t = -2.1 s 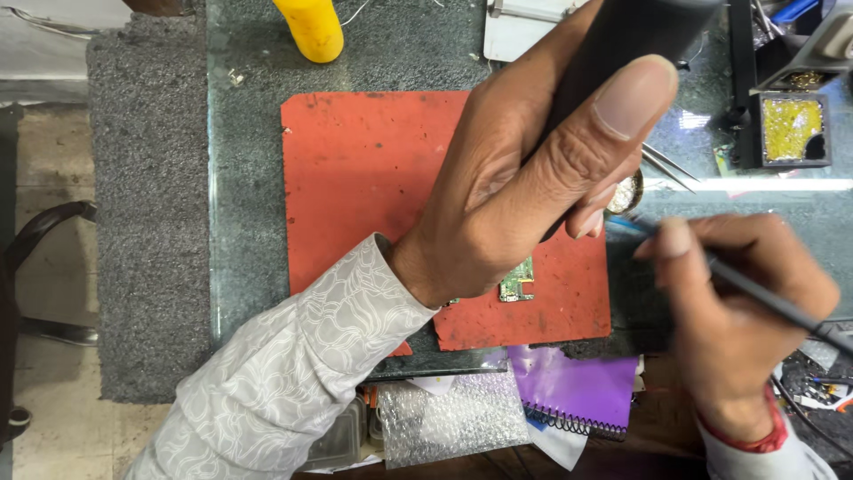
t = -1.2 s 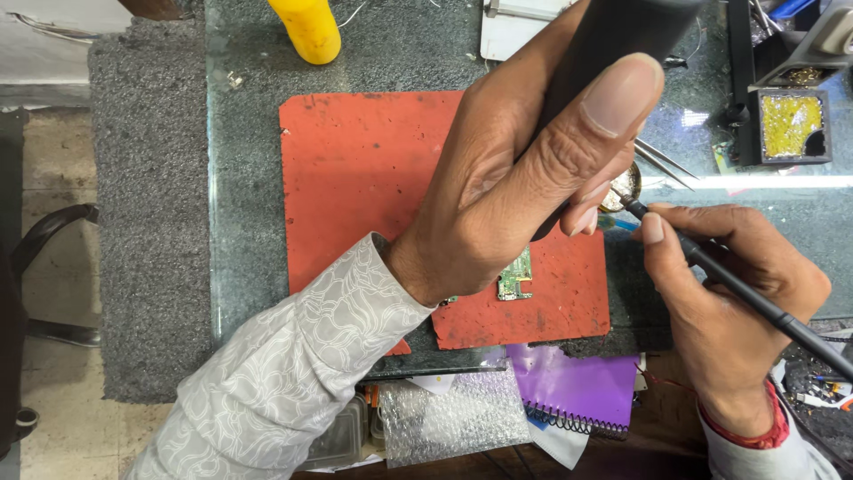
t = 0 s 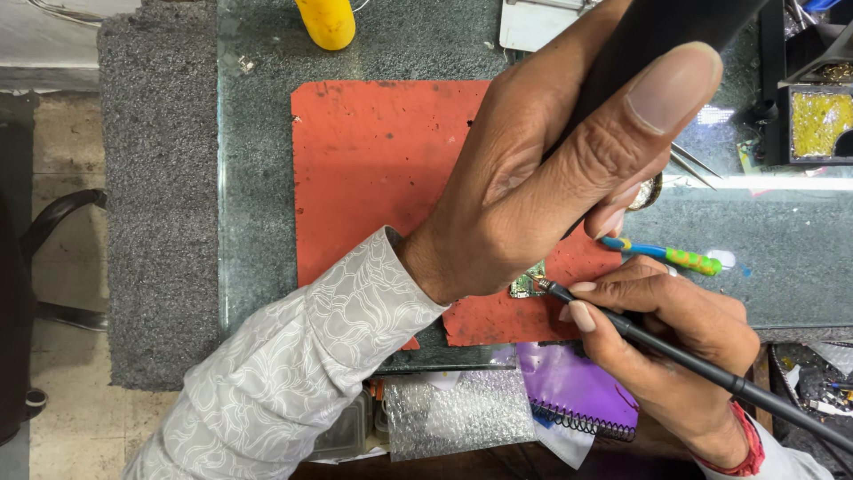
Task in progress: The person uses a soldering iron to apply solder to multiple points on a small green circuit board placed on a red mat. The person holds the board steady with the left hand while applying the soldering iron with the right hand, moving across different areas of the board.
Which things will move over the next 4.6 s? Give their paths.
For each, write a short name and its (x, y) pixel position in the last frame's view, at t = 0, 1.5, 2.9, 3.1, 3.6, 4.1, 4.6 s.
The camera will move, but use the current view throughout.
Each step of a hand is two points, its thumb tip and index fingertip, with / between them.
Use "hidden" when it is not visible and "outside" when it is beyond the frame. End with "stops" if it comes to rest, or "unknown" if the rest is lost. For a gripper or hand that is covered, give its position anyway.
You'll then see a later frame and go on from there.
black soldering iron: (673, 353) (668, 351) (628, 307) (618, 306) (622, 297) (802, 281) (775, 277)
black hot air gun: (633, 73) (629, 70) (622, 85) (623, 85) (632, 95) (629, 83) (646, 80)
small green circuit board: (524, 280) (524, 280) (524, 280) (525, 272) (546, 266) (536, 262) (536, 262)
left hand: (630, 117)/(671, 57) (643, 104)/(671, 90) (635, 104)/(657, 127) (636, 104)/(655, 132) (657, 96)/(662, 128) (649, 95)/(659, 120) (653, 98)/(660, 118)
right hand: (574, 307)/(587, 290) (570, 302)/(583, 287) (553, 321)/(600, 244) (548, 317)/(589, 245) (522, 312)/(613, 256) (784, 236)/(795, 207) (704, 225)/(708, 197)

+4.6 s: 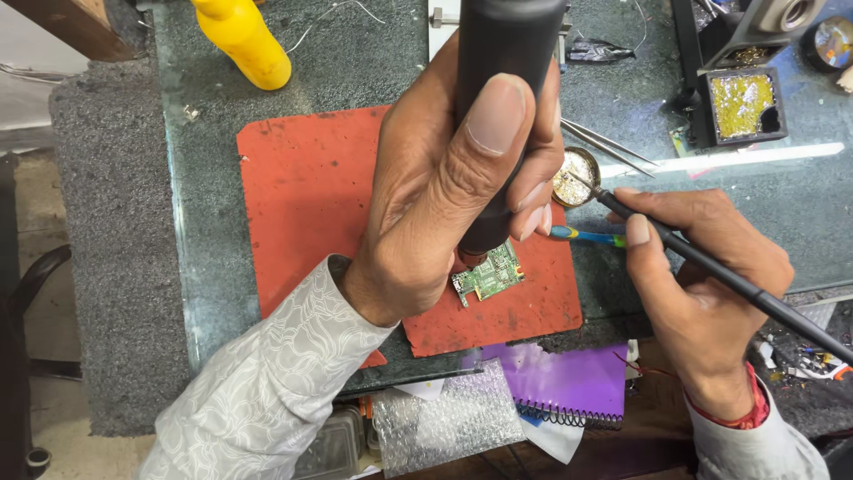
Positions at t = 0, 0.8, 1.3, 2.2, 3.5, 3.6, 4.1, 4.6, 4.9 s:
black soldering iron: (706, 264) (680, 271) (677, 269) (596, 350) (593, 351) (592, 352) (615, 344) (613, 331) (612, 331)
black hot air gun: (500, 107) (487, 110) (483, 112) (482, 116) (483, 112) stops
left hand: (485, 129)/(538, 135) (477, 130)/(525, 132) (483, 131)/(524, 128) (483, 147)/(517, 126) (486, 144)/(514, 103) (485, 142)/(513, 102) (488, 144)/(516, 92) (503, 138)/(522, 84) (502, 139)/(522, 79)
right hand: (637, 220)/(637, 193) (610, 228)/(611, 200) (610, 228)/(611, 203) (546, 314)/(539, 288) (534, 315)/(526, 290) (533, 316)/(525, 289) (557, 310)/(554, 286) (549, 307)/(551, 286) (544, 307)/(546, 285)

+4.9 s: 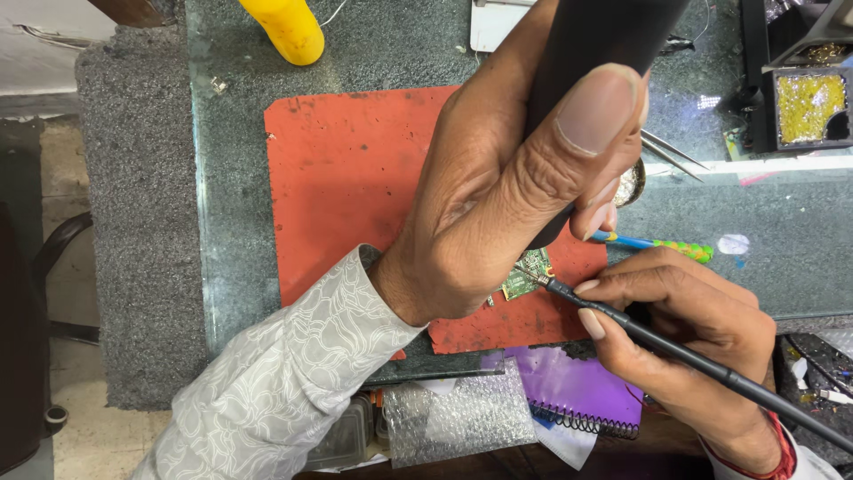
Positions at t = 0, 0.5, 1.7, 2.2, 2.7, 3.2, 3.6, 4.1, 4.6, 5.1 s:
left hand: (604, 129)/(616, 61) (602, 129)/(614, 52) (593, 138)/(607, 49) (590, 135)/(610, 52) (584, 138)/(611, 53) (581, 133)/(613, 48) (580, 132)/(616, 46) (572, 130)/(616, 50) (565, 129)/(614, 39) unknown
right hand: (589, 314)/(594, 292) (590, 312)/(594, 294) (591, 320)/(596, 303) (591, 323)/(598, 309) (591, 324)/(598, 308) (591, 320)/(599, 306) stops

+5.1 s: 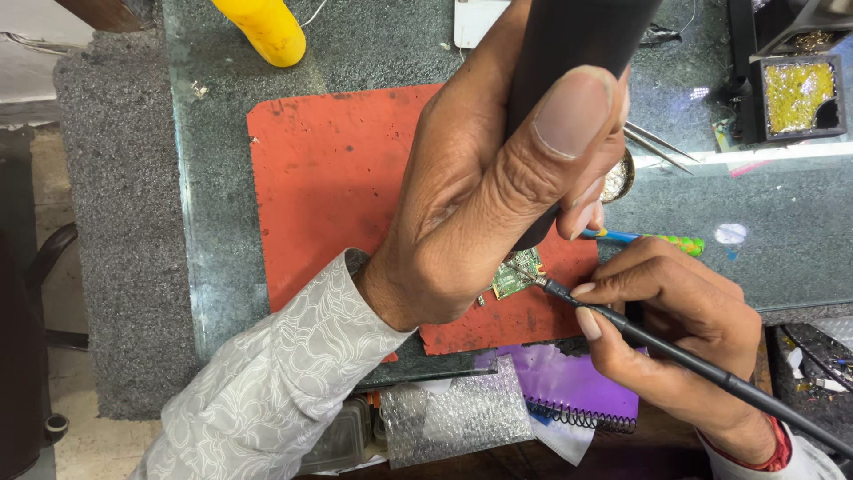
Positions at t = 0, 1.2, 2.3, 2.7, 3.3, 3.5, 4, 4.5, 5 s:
right hand: (582, 311)/(590, 299) (582, 310)/(590, 294) (580, 325)/(587, 307) stops

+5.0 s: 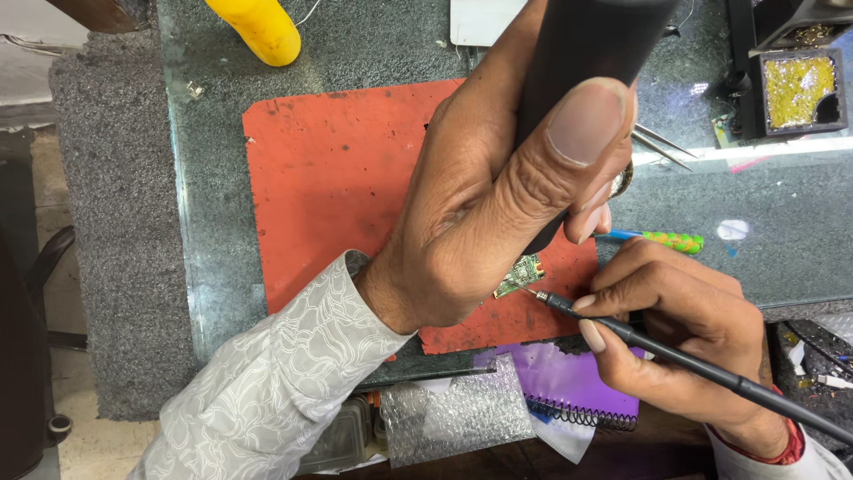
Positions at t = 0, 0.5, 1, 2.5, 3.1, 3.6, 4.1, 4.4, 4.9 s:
black soldering iron: (670, 356) (670, 352) (670, 352) (666, 355) (659, 352) (652, 354) stops
black hot air gun: (566, 96) (564, 97) (563, 96) (560, 99) (558, 96) (548, 89) (551, 90) stops
left hand: (557, 141)/(592, 25) (560, 137)/(595, 27) (561, 136)/(595, 24) (548, 139)/(592, 37) (562, 130)/(597, 29) (558, 118)/(589, 18) (551, 129)/(596, 39) (552, 132)/(599, 42) (556, 124)/(604, 24)

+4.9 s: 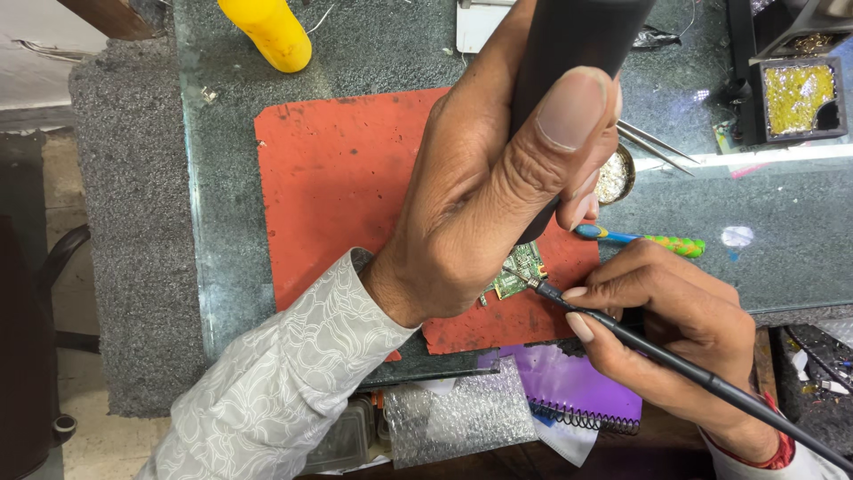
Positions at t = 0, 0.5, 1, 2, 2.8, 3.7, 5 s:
black hot air gun: (554, 93) (558, 96) (561, 98) (563, 100) (557, 105) (761, 274) hidden
left hand: (552, 119)/(599, 28) (561, 121)/(597, 28) (560, 130)/(598, 24) (557, 127)/(585, 24) (559, 121)/(598, 37) (840, 393)/(770, 195) unknown
right hand: (574, 317)/(581, 297) (577, 321)/(581, 300) (577, 320)/(582, 301) (580, 325)/(583, 304) (602, 291)/(622, 280) outside unknown

